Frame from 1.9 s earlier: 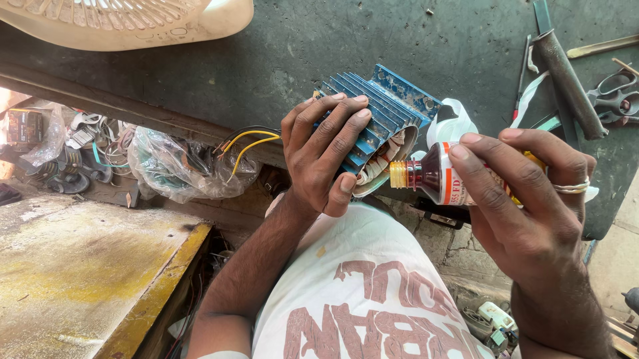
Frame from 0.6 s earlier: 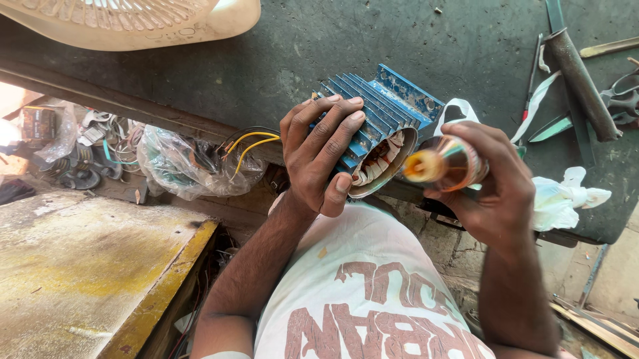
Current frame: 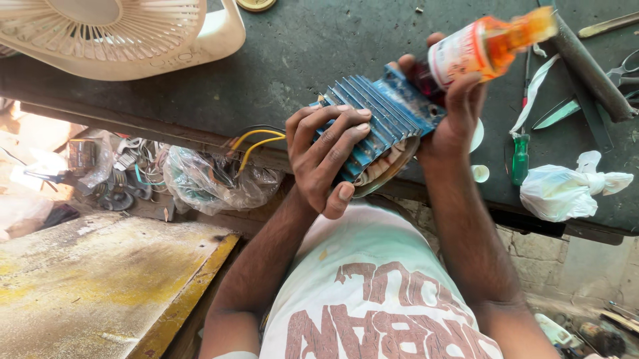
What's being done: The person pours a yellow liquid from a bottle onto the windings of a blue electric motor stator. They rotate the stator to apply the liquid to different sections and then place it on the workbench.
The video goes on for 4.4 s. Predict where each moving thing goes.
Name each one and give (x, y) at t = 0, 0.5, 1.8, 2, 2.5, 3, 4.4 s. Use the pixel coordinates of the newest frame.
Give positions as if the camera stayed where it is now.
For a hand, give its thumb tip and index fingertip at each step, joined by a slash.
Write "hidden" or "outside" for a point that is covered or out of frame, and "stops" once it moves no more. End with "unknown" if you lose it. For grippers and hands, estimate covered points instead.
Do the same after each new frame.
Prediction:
blue finned motor stator: (375, 125) (391, 115) (389, 107) stops
amber varnish bottle with white and orange label: (477, 52) (469, 25) (467, 159) (464, 160) (459, 162) (476, 151) (476, 149)
left hand: (347, 181)/(362, 127) (375, 183)/(357, 129) (378, 142)/(400, 100) stops
right hand: (476, 79)/(462, 39) (468, 68)/(463, 9) (460, 166)/(473, 131) (461, 167)/(467, 133) (459, 170)/(462, 136) (483, 155)/(482, 124) (484, 150)/(480, 123)

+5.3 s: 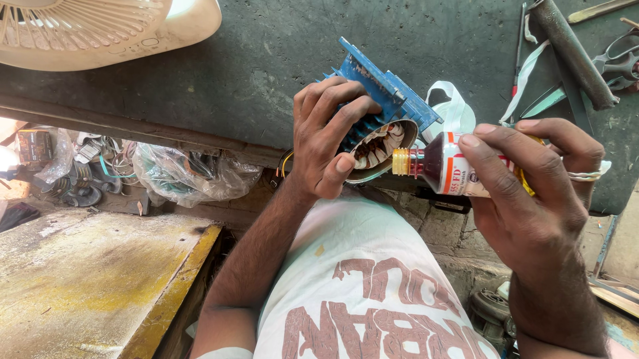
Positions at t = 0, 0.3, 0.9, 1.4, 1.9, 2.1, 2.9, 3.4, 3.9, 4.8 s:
blue finned motor stator: (375, 115) (370, 116) (365, 120) (352, 121) (343, 121) stops
amber varnish bottle with white and orange label: (459, 165) (451, 169) (444, 173) (412, 176) (395, 172) (395, 171) (384, 170) (389, 170) (395, 171) (395, 172)
left hand: (349, 152)/(375, 104) (344, 160)/(369, 113) (335, 172)/(359, 120) (315, 175)/(338, 123) (301, 176)/(329, 120) stops
right hand: (466, 171)/(464, 142) (475, 175)/(456, 147) (472, 178)/(449, 153) (446, 183)/(422, 165) (432, 178)/(410, 160) (431, 177)/(406, 161) (421, 174)/(394, 159) (425, 177)/(398, 159) (425, 176)/(402, 162) (428, 180)/(402, 163)

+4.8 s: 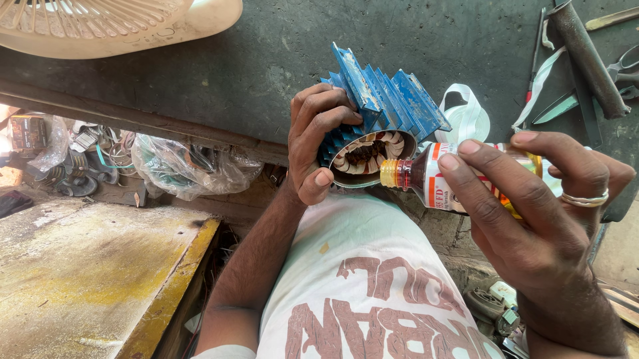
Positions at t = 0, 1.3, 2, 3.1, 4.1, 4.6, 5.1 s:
blue finned motor stator: (374, 120) (375, 117) (393, 118) (391, 96) (380, 107) (380, 103) (411, 122)
amber varnish bottle with white and orange label: (454, 177) (457, 172) (452, 29) (458, 41) stops
left hand: (330, 172)/(357, 116) (329, 166)/(356, 113) (363, 169)/(382, 116) (378, 156)/(388, 108) (379, 155)/(384, 102) (374, 160)/(383, 103) (408, 185)/(401, 125)
right hand: (461, 183)/(439, 166) (452, 170)/(460, 147) (428, 56)/(460, 11) (370, 160)/(435, 91) (409, 156)/(421, 58) (418, 151)/(419, 68) (476, 143)/(454, 92)

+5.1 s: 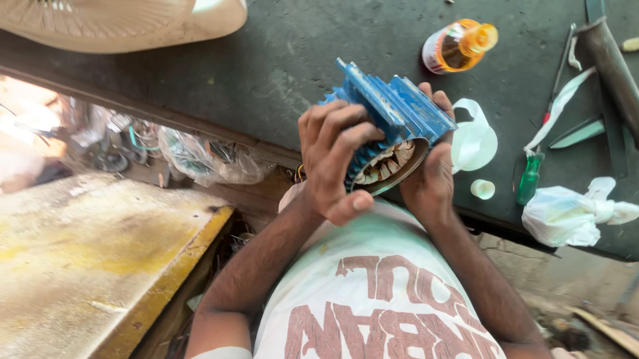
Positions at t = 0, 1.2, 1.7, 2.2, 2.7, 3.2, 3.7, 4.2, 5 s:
blue finned motor stator: (384, 128) (359, 146) (355, 126) (358, 118) (359, 126) (333, 126) (327, 122) (341, 153) (364, 149)
amber varnish bottle with white and orange label: (455, 47) (455, 47) (455, 47) (455, 47) (455, 47) (455, 47) (455, 47) (455, 47) (523, 126)
left hand: (368, 195)/(373, 130) (379, 193)/(386, 116) (387, 158)/(390, 120) (394, 157)/(396, 120) (407, 146)/(406, 110) (412, 153)/(418, 100) (406, 186)/(415, 95) (391, 168)/(387, 122) (404, 135)/(409, 120)
right hand: (451, 155)/(440, 98) (360, 173)/(399, 103) (362, 180)/(406, 130) (377, 165)/(410, 123) (381, 190)/(420, 121) (402, 167)/(398, 105) (407, 151)/(379, 107) (458, 89)/outside (468, 158)/(527, 104)

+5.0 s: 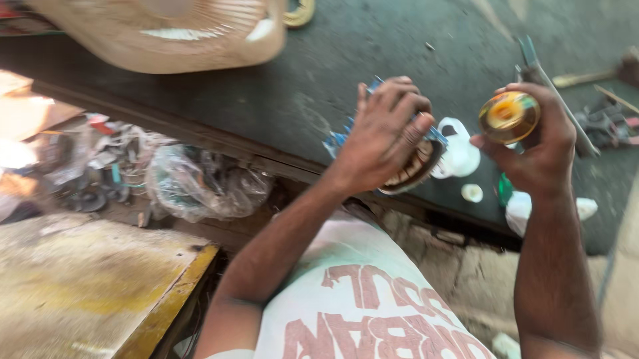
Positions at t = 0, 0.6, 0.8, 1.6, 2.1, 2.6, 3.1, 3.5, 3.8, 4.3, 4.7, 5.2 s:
blue finned motor stator: (389, 142) (396, 131) (396, 130) (396, 131) (393, 133) (399, 133) (398, 132) (401, 140) (398, 134) (391, 122) (388, 119) (377, 110)
amber varnish bottle with white and orange label: (510, 116) (485, 170) (480, 168) (472, 177) (490, 173) (481, 180) (522, 164) (532, 76) (493, 46) (483, 47) (477, 48) (475, 49)
left hand: (425, 124)/(424, 116) (435, 114)/(439, 106) (433, 114)/(438, 106) (429, 121)/(434, 115) (420, 118)/(429, 113) (422, 123)/(424, 116) (397, 135)/(395, 124) (399, 156)/(412, 126) (394, 138)/(400, 108) (372, 98)/(374, 69) (371, 94)/(372, 67) (354, 74)/(359, 48)
right hand: (473, 143)/(514, 95) (458, 187)/(489, 141) (457, 190)/(486, 142) (463, 191)/(480, 147) (469, 191)/(502, 144) (456, 197)/(498, 153) (501, 183)/(540, 145) (502, 94)/(552, 60) (469, 71)/(509, 33) (460, 70)/(495, 42) (455, 73)/(486, 45) (455, 75)/(484, 45)

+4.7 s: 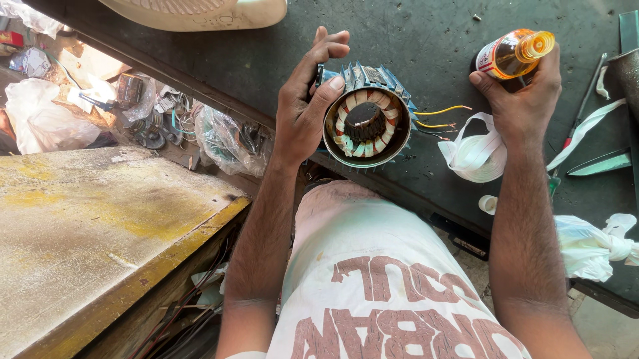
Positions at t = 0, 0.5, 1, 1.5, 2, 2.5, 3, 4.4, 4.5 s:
blue finned motor stator: (365, 117) (363, 105) stops
amber varnish bottle with white and orange label: (510, 55) (510, 55) (508, 60) (509, 68) (509, 68) (509, 68) (509, 68) (436, 118) (432, 124)
left hand: (336, 84)/(345, 55) (331, 60)/(344, 34) (283, 53)/(302, 37) (285, 178)/(284, 171) (302, 224)/(300, 222) (305, 171)/(292, 146) (311, 146)/(306, 124) (312, 145)/(311, 120) (312, 145)/(310, 119)
right hand: (471, 81)/(516, 52) (472, 82)/(516, 52) (467, 82)/(516, 48) (523, 144)/(559, 126) (511, 170)/(535, 153) (405, 187)/(429, 135) (392, 153)/(418, 104) (404, 145)/(402, 77) (407, 145)/(399, 80)

